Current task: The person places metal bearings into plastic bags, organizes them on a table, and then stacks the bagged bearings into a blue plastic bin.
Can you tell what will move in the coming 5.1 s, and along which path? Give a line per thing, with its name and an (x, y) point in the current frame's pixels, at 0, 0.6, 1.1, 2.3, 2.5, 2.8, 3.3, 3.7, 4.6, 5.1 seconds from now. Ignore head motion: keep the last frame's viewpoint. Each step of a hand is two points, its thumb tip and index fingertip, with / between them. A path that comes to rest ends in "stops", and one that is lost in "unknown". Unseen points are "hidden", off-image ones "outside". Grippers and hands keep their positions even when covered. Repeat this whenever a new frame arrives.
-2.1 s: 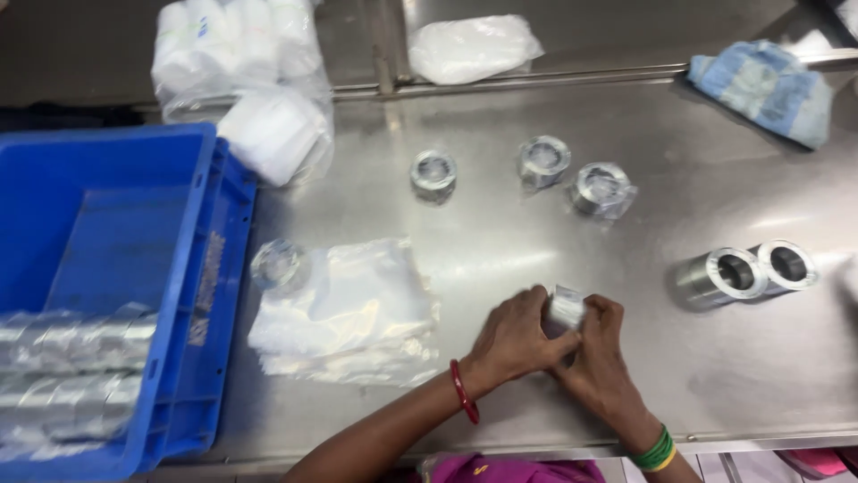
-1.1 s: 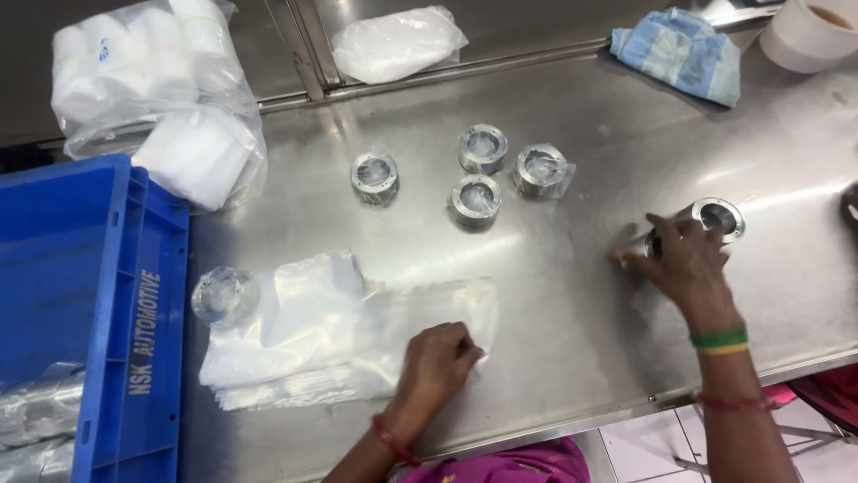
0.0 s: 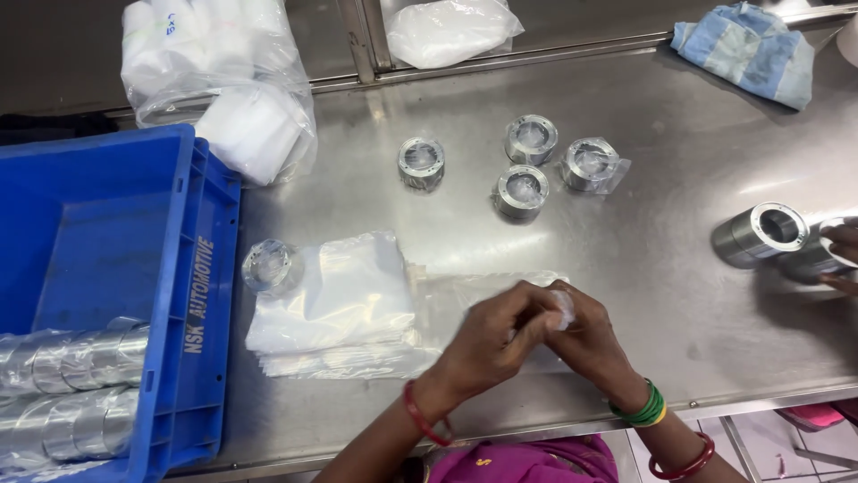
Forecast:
metal bearing: (534, 314) (552, 304) (580, 238) (588, 210) stops
metal bearing: (760, 235) (760, 235) (760, 235) (559, 318) (552, 297) (519, 302) (563, 277) (607, 309) (653, 204) (653, 204)
metal bearing: (818, 252) (818, 252) (818, 252) (818, 252) (818, 252) (818, 252) (818, 252) (818, 252) (669, 291) (532, 298)
clear plastic bag: (552, 309) (551, 303) (574, 242) hidden hidden hidden hidden hidden hidden hidden
clear plastic bag: hidden hidden (479, 305) (486, 291) (489, 287) (559, 297) (553, 283) (599, 315) hidden hidden
clear plastic bag: hidden hidden hidden hidden hidden hidden hidden (484, 315) (481, 313) (469, 300)
left hand: (549, 326)/(541, 301) (559, 324)/(531, 299) (559, 365)/(540, 335) (528, 296)/(520, 311) (546, 286)/(535, 294) (597, 322)/(588, 307) (557, 299)/(534, 275) (577, 356)/(564, 319) (539, 339)/(523, 329) (521, 302)/(507, 303)
right hand: (528, 322)/(530, 296) (541, 341)/(558, 288) (583, 219)/(590, 211) (554, 307)/(571, 285) (548, 312)/(567, 272) (568, 311)/(558, 287) (569, 335)/(563, 292) (591, 301)/(619, 270) (630, 313)/(670, 274) (536, 307)/(549, 281)

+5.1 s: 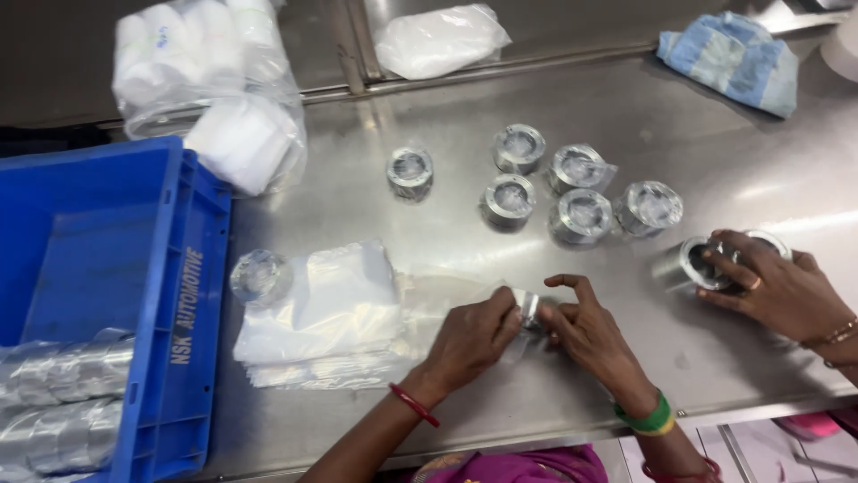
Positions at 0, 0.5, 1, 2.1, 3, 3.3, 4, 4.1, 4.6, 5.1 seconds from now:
metal bearing: (528, 311) (526, 322) (543, 322) (468, 230) stops
metal bearing: (689, 266) (689, 266) (689, 266) (602, 304) hidden hidden (549, 314) (557, 326) (517, 259) (528, 250)
metal bearing: (761, 252) (761, 252) (761, 252) (761, 252) (761, 252) (761, 252) (761, 252) (761, 252) (761, 252) (666, 299)
clear plastic bag: (469, 309) (565, 326) (544, 321) hidden hidden hidden hidden hidden hidden hidden
clear plastic bag: hidden hidden hidden (459, 309) (470, 317) (563, 334) (551, 312) (560, 323) (519, 257) hidden
left hand: (521, 310)/(508, 312) (531, 355)/(523, 291) (551, 345)/(524, 324) (499, 346)/(489, 343) (513, 305)/(502, 309) (557, 335)/(558, 331) (560, 351)/(534, 316) (562, 362)/(544, 332) (394, 322)/(378, 301) (477, 358)/(457, 353)
right hand: (538, 315)/(552, 288) (557, 336)/(553, 322) (537, 355)/(560, 304) (591, 324)/(616, 269) (517, 336)/(533, 288) (538, 346)/(542, 309) (551, 357)/(565, 307) (540, 344)/(570, 296) (534, 243)/(547, 221) (639, 311)/(704, 276)

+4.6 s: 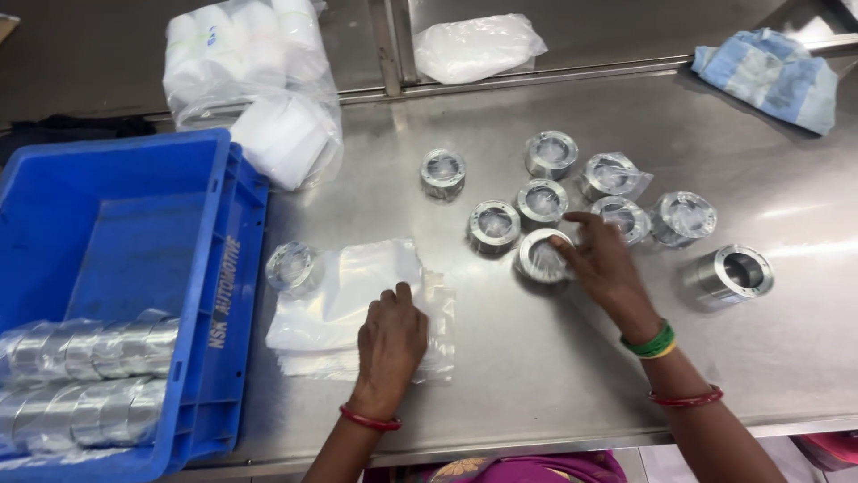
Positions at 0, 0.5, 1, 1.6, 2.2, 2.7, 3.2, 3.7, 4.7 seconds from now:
metal bearing: (543, 258) (553, 250) (553, 250) (553, 250) (553, 250) (553, 250) (544, 243) (418, 248) (162, 258)
metal bearing: (731, 275) (698, 301) (501, 332) (538, 325) (572, 328) (595, 283) (557, 237) (421, 247) (180, 264)
clear plastic bag: hidden (469, 321) (490, 337) (569, 326) (570, 330) (600, 283) hidden hidden hidden
left hand: (417, 317)/(402, 296) (498, 356)/(479, 350) (488, 321)/(480, 329) (546, 356)/(543, 303) (586, 353)/(547, 324) (533, 392)/(529, 355) (525, 366)/(523, 345) (563, 301)/(593, 256) (190, 250)/(140, 234)
right hand: (558, 244)/(572, 223) (661, 317)/(728, 285) (513, 344)/(530, 297) (557, 345)/(553, 326) (554, 363)/(580, 320) (592, 253)/(599, 249) (533, 265)/(566, 197) (557, 307)/(545, 229) (534, 249)/(540, 204)

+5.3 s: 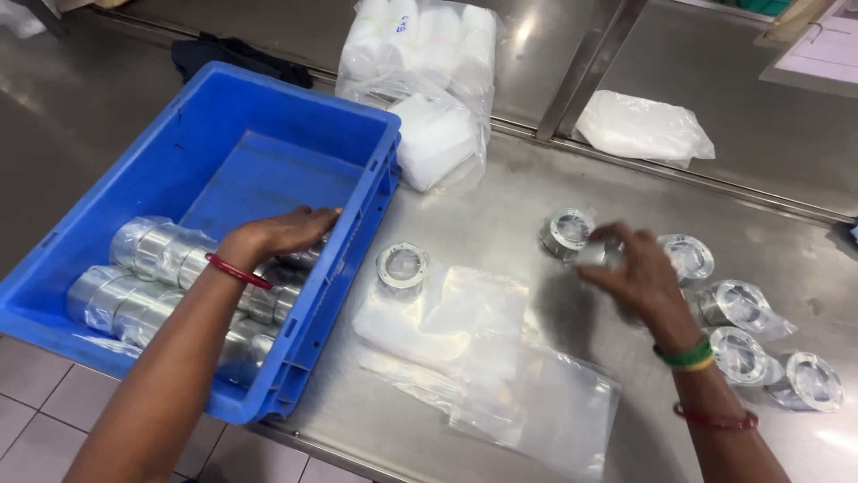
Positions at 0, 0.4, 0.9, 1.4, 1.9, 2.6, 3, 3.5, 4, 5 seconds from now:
bagged metal bearing: (567, 233) (576, 231) (482, 292) (250, 152) hidden hidden hidden (260, 234) stops
bagged metal bearing: (684, 259) (684, 259) (684, 259) (684, 259) (684, 259) (684, 259) (684, 259) (682, 267) (653, 282) (480, 242)
bagged metal bearing: (662, 301) (662, 301) (662, 301) (662, 301) (662, 301) (662, 301) (662, 301) (706, 262) (666, 277) (490, 263)
metal bearing: (599, 255) (590, 223) (502, 278) (272, 160) hidden hidden hidden hidden (277, 243) (277, 243)
metal bearing: (290, 216) (294, 230) (299, 250) stops
metal bearing: (305, 224) (310, 238) (316, 257) stops
left hand: (337, 211)/(340, 216) (362, 193)/(347, 190) (483, 308)/(521, 246) (279, 143)/(240, 119) (328, 218)/(312, 207) (307, 206)/(307, 211) (316, 214)/(307, 206) (324, 202)/(317, 181) (573, 371)/(609, 334) (492, 248)/(458, 202)
right hand: (571, 275)/(590, 245) (558, 252)/(584, 199) (499, 303)/(469, 215) (567, 228)/(553, 184) (707, 296)/(702, 271) (740, 349)/(745, 334) (660, 330)/(687, 289) (672, 276)/(698, 242) (629, 301)/(650, 248) (782, 376)/(782, 370)

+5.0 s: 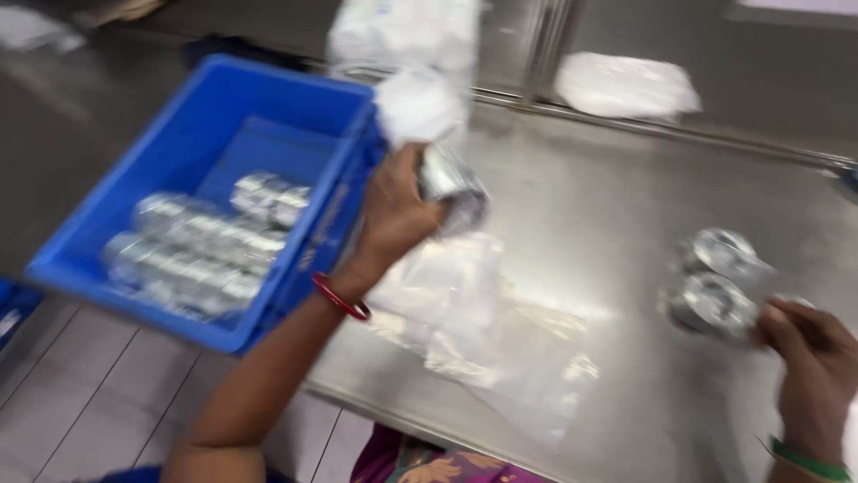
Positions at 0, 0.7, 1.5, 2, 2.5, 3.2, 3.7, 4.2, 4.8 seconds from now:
bagged metal bearing: (445, 181) (220, 181) hidden hidden (220, 177) stops
bagged metal bearing: (460, 204) (245, 189) (239, 184) stops
metal bearing: (711, 306) (711, 306) (711, 306) (706, 298) (679, 352) (450, 191) (202, 164) hidden hidden
metal bearing: (794, 314) (784, 319) (775, 324) (734, 288) (700, 341) (467, 214) (219, 169) hidden hidden
left hand: (465, 193)/(432, 150) (242, 183)/(202, 159) (269, 163)/(253, 147) (469, 239)/(474, 222) (669, 359)/(742, 339) (488, 221)/(450, 166) (224, 149)/(203, 114) (242, 150)/(226, 120) (231, 113)/(251, 151)

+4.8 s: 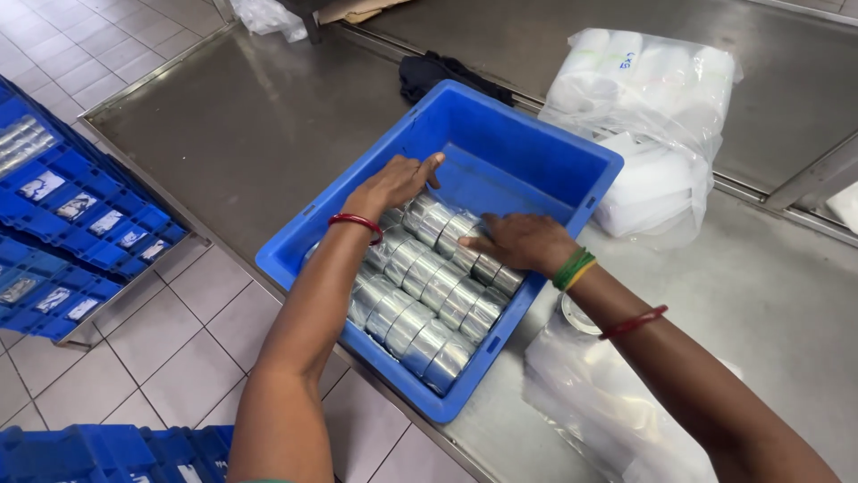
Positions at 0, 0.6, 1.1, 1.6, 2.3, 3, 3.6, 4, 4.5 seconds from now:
left hand: (440, 154)/(436, 189) (467, 189)/(456, 210) (489, 200)/(474, 226) (434, 164)/(419, 193) (440, 184)/(431, 198) (464, 188)/(453, 198) (410, 190)/(409, 190) outside outside
right hand: (459, 238)/(481, 223) (454, 259)/(467, 220) (472, 241)/(482, 231) (483, 225)/(490, 226) (762, 399)/(753, 379) outside outside outside outside

